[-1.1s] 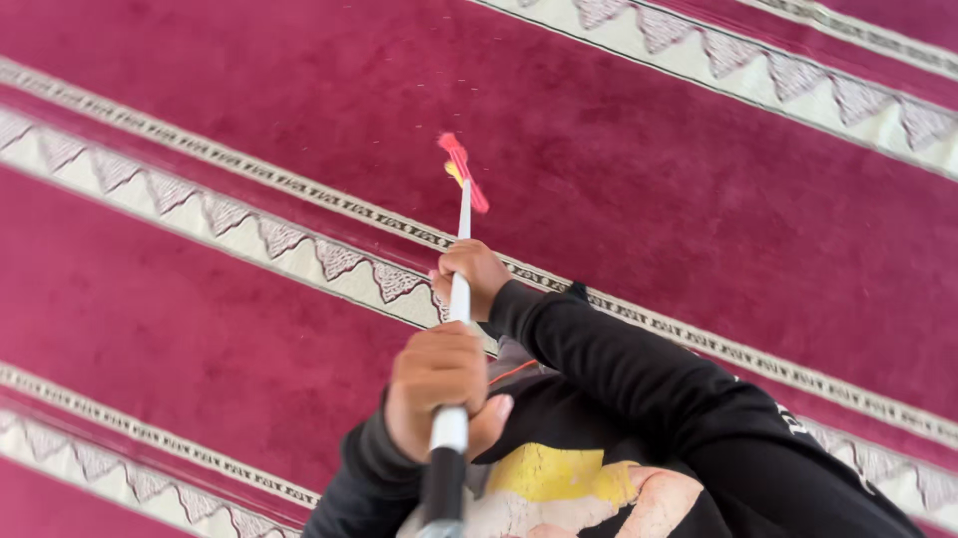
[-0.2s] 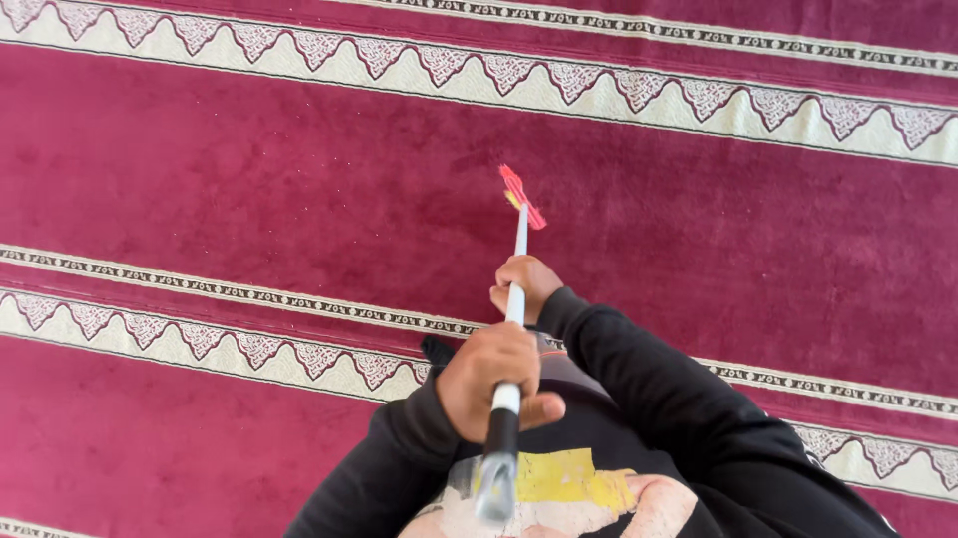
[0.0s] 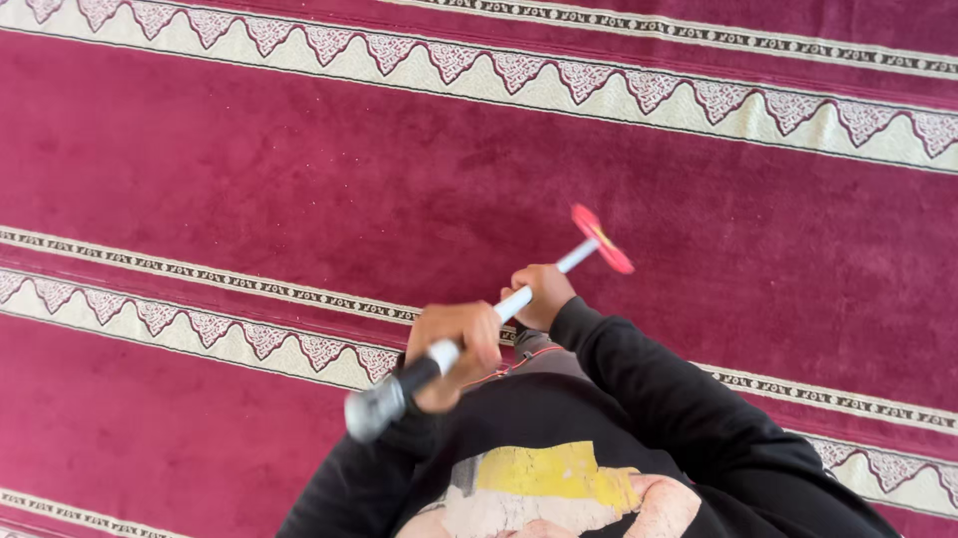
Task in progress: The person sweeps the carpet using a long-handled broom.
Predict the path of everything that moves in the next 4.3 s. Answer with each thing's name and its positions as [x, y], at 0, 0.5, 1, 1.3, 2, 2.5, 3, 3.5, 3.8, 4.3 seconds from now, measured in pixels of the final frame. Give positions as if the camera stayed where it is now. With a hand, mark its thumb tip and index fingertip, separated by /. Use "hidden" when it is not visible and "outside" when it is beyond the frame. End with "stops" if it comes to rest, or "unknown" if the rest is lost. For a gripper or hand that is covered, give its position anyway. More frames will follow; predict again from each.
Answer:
long-handled broom with red head: [519, 299] [492, 285] [487, 282] [425, 302] [272, 311] [202, 327] [158, 324] [201, 267] [82, 232] [93, 245]
left hand: [509, 369]/[472, 373] [478, 350]/[436, 357] [518, 366]/[476, 368] [405, 369]/[375, 388] [179, 355]/[168, 382] [106, 399]/[78, 416] [70, 400]/[48, 412] [64, 298]/[61, 322] outside outside
right hand: [503, 291]/[527, 296] [482, 279]/[502, 284] [467, 269]/[486, 273] [426, 294]/[447, 294] [317, 298]/[336, 298] [253, 315]/[274, 313] [209, 309]/[231, 305] [267, 268]/[279, 263] [144, 246]/[162, 240] [156, 261]/[170, 253]

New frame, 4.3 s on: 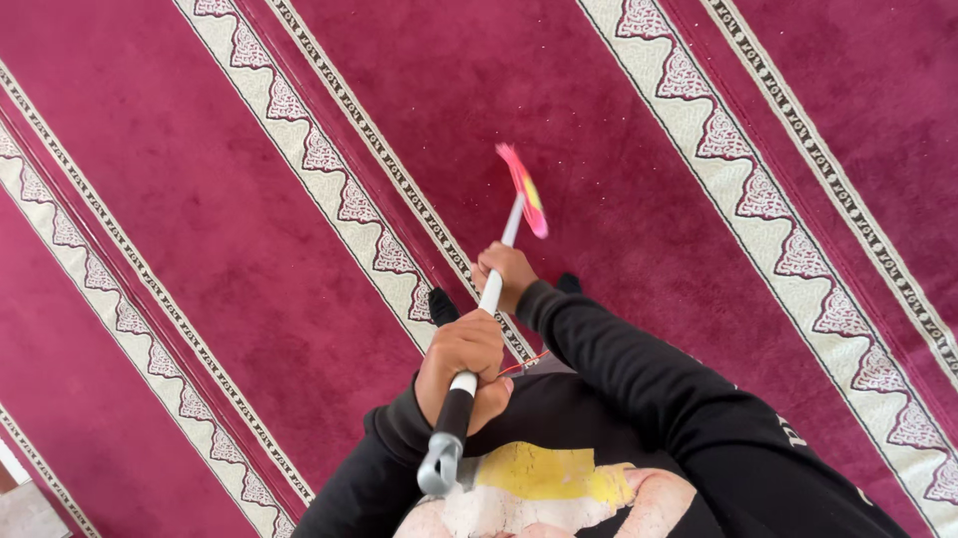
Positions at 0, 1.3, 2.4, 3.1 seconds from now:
long-handled broom with red head: [493, 288] [357, 317] [333, 383] [288, 361]
left hand: [502, 387]/[468, 376] [311, 426]/[280, 419] [236, 446]/[212, 439] [187, 397]/[170, 392]
right hand: [473, 267]/[492, 276] [375, 281]/[389, 288] [373, 357]/[383, 365] [337, 338]/[345, 346]

